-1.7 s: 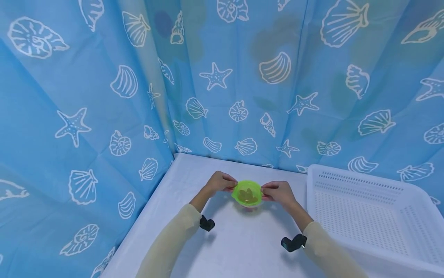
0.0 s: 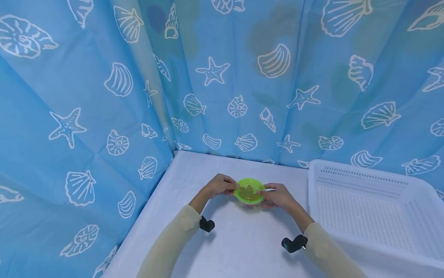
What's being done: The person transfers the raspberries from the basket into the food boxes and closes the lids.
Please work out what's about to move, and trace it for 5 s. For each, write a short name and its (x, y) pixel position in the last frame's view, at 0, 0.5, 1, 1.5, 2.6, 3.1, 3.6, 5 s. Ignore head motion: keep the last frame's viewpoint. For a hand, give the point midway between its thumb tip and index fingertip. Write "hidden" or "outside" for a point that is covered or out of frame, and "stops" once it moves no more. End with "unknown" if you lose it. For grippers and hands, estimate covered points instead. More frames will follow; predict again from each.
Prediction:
right hand: (262, 189) (264, 188) (266, 189) (267, 189) (267, 184) (266, 185) (266, 187) (270, 185)

